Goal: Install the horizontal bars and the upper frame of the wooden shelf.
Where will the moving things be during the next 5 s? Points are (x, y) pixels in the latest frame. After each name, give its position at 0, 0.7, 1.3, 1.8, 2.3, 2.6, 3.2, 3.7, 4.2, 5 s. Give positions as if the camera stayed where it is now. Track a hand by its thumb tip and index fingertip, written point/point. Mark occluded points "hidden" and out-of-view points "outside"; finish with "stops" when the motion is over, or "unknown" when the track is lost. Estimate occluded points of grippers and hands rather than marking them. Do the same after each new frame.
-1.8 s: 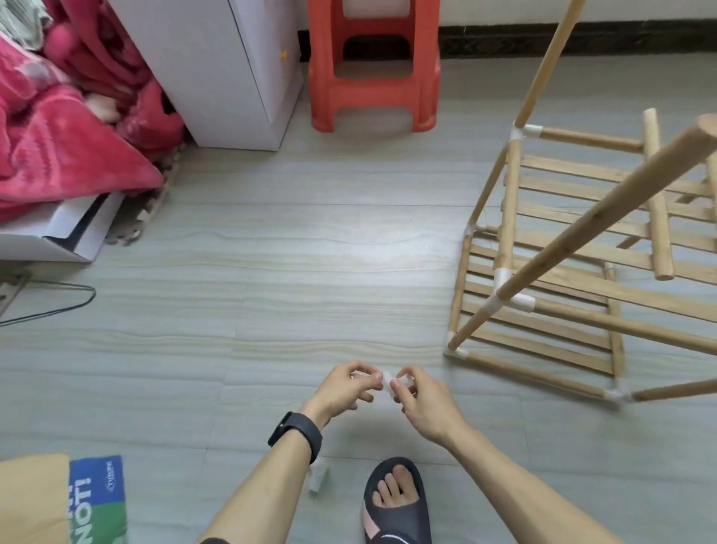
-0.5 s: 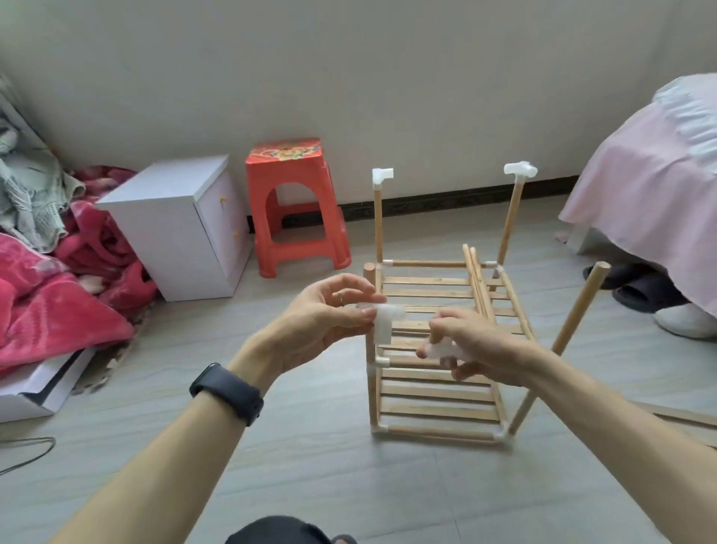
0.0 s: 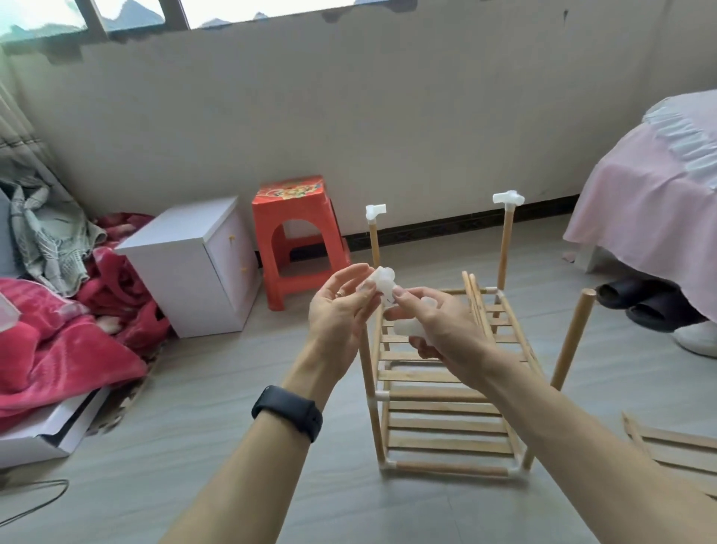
white plastic corner connector: (412, 324) (408, 295) (405, 314) (409, 313) (404, 317) (408, 316) (476, 309) (538, 320) (555, 303) (559, 278)
white plastic corner connector: (382, 283) (356, 287) (359, 288) (362, 291) (369, 286) (369, 290) (360, 284) (370, 298) stops
left hand: (373, 285)/(371, 271) (351, 274)/(363, 286) (358, 278)/(365, 273) (359, 279)/(368, 277) (370, 274)/(383, 295) (367, 278)/(377, 310) (373, 262)/(363, 258) (560, 307)/(554, 303) (589, 294)/(570, 302) (598, 263)/(574, 276)
right hand: (394, 287)/(391, 297) (367, 282)/(370, 286) (371, 279)/(374, 289) (374, 282)/(378, 292) (379, 282)/(384, 296) (378, 285)/(383, 296) (485, 286)/(461, 294) (573, 290)/(572, 293) (610, 288)/(597, 292) (588, 313)/(578, 304)

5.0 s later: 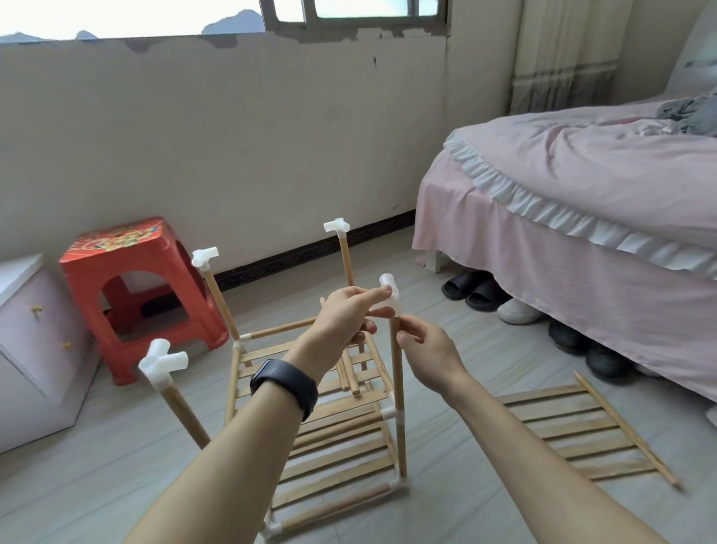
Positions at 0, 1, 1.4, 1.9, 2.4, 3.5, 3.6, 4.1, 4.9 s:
white plastic corner connector: (389, 294) (391, 302) (395, 304) (395, 308) (408, 336) stops
white plastic corner connector: (161, 363) (161, 363) (161, 363) (161, 363) (161, 363) (161, 363) (161, 363) (161, 363) (169, 386)
wooden rod: (347, 366) (347, 366) (347, 366) (347, 366) (347, 366) (333, 353) (332, 357) (318, 391) (301, 399)
left hand: (390, 285)/(381, 297) (384, 290)/(385, 303) (383, 295)/(389, 308) (387, 298)/(389, 312) (373, 356)/(378, 343) (303, 460)/(294, 433) (303, 460)/(294, 433) (293, 352)/(284, 350) (159, 351)/(167, 359)
right hand: (399, 328)/(388, 323) (398, 292)/(383, 317) (401, 296)/(385, 311) (404, 300)/(387, 321) (426, 327)/(409, 347) (352, 389)/(365, 379) (351, 388)/(366, 381) (384, 441)/(379, 453) (277, 379)/(304, 388)

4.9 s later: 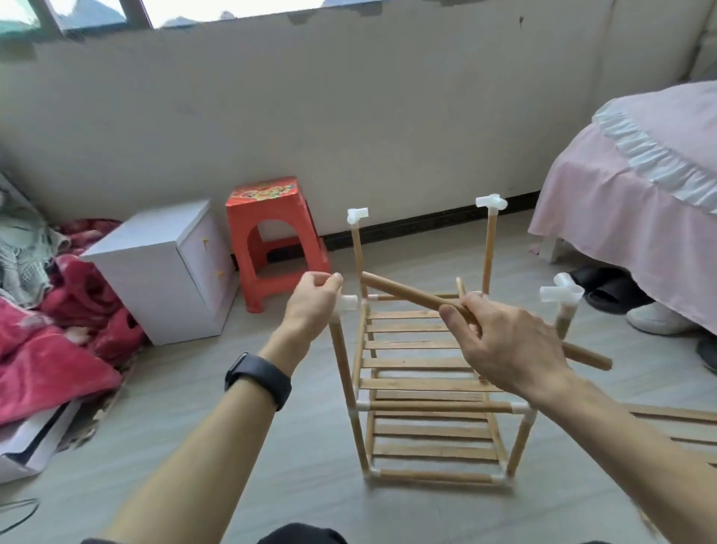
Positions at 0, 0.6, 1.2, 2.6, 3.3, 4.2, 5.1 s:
white plastic corner connector: (562, 294) (562, 294) (562, 294) (584, 289) (581, 288) (570, 285) (516, 196)
white plastic corner connector: (342, 302) (337, 303) (333, 301) (329, 298) (329, 298) (348, 297) (534, 333)
wooden rod: (485, 320) (457, 342) (453, 300) (454, 296) (440, 298) (554, 216) (554, 216)
left hand: (338, 272)/(338, 282) (330, 277)/(340, 301) (324, 277)/(331, 303) (560, 292)/(530, 294) (520, 299)/(519, 295) (356, 277)/(362, 276) (392, 272)/(380, 251)
right hand: (447, 307)/(459, 323) (432, 330)/(449, 351) (403, 297)/(434, 308) (579, 277)/(551, 303) (569, 276)/(538, 296) (567, 271)/(556, 305) (546, 339)/(526, 318)

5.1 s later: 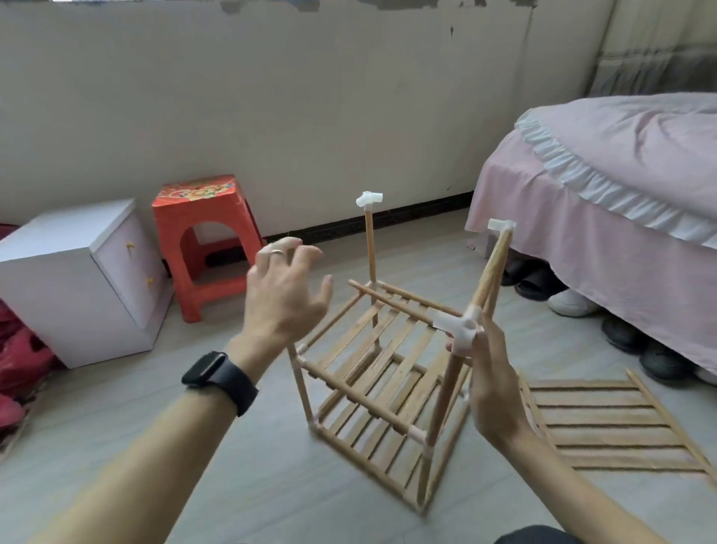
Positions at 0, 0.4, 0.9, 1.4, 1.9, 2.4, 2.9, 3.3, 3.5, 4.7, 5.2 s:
white plastic corner connector: (462, 329) (433, 197) stops
wooden rod: (398, 306) (398, 306) (398, 306) (398, 306) (398, 306) (398, 306) (432, 308) (416, 321) (412, 300) (369, 327) (350, 316)
wooden slatted shelf frame: (381, 359) (381, 348) (397, 336) (393, 334) (412, 341) (417, 349) (410, 344) (385, 353) (385, 350) (383, 360) (383, 360)
left hand: (330, 274)/(318, 253) (288, 283)/(289, 268) (325, 291)/(319, 283) (332, 286)/(325, 277) (356, 318)/(354, 298) (373, 361)/(381, 335) (388, 385)/(383, 376) (369, 375)/(376, 380) (361, 345)/(371, 352) (293, 298)/(298, 302) (278, 301)/(283, 308)
right hand: (474, 333)/(457, 314) (462, 337)/(473, 311) (503, 297)/(509, 297) (391, 361)/(399, 334) (382, 417)/(397, 396) (423, 430)/(442, 400) (467, 396)/(467, 393) (466, 372)/(480, 374) (459, 381)/(486, 410) (390, 297)/(380, 311) (361, 286)/(353, 303)

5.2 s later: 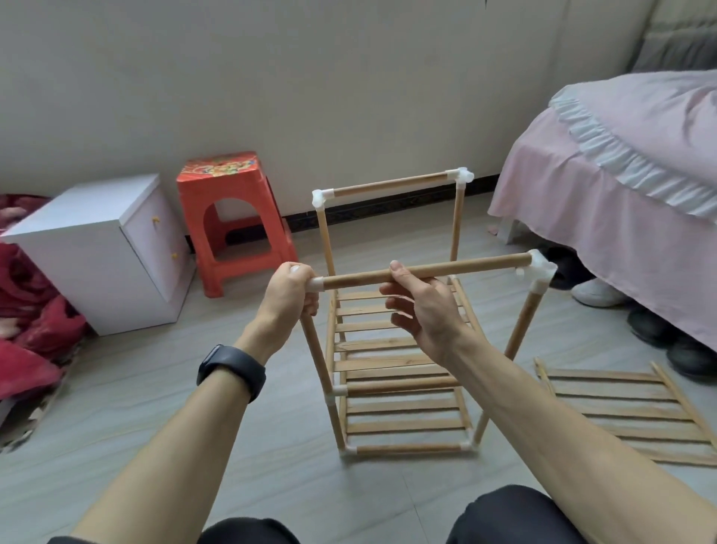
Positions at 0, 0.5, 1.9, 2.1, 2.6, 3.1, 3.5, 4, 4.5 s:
wooden rod: (426, 270) (445, 263) (450, 266) (450, 266) (454, 264) (459, 265) (461, 265) (480, 265) (434, 267)
left hand: (306, 276)/(311, 282) (475, 263)/(463, 225) (493, 269)/(494, 269) (492, 274)/(493, 264) (497, 264)/(492, 271) (474, 267)/(453, 285) (469, 264)/(455, 285) (456, 270)/(442, 266) (312, 259)/(319, 275)
right hand: (391, 263)/(382, 280) (577, 255)/(581, 262) (550, 251)/(516, 275) (545, 247)/(533, 280) (537, 254)/(534, 283) (529, 252)/(515, 283) (532, 252)/(524, 282) (537, 251)/(526, 283) (517, 258)/(521, 273)

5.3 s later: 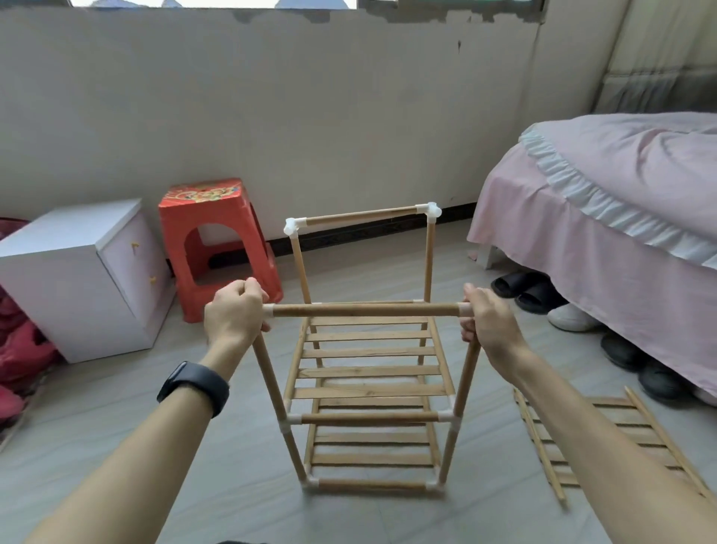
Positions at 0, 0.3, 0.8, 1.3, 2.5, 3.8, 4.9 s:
white plastic corner connector: (430, 211) (430, 211) (446, 236) (448, 253) (462, 300) (472, 298) (472, 298)
wooden rod: (366, 310) (304, 308) (247, 289) (245, 272) (280, 247) stops
wooden slatted shelf frame: (370, 359) (345, 365) (349, 365) (348, 351) (362, 352) (376, 340) (376, 340)
left hand: (251, 283)/(266, 299) (330, 282)/(321, 296) (322, 311)/(325, 335) (274, 306)/(286, 269) (269, 306)/(274, 296) (376, 329)/(376, 302) (414, 360)/(411, 347)
right hand: (466, 285)/(464, 306) (420, 295)/(399, 311) (438, 227)/(448, 226) (441, 237)/(449, 243) (446, 288)/(443, 291) (483, 288)/(455, 314) (506, 444)/(528, 440)

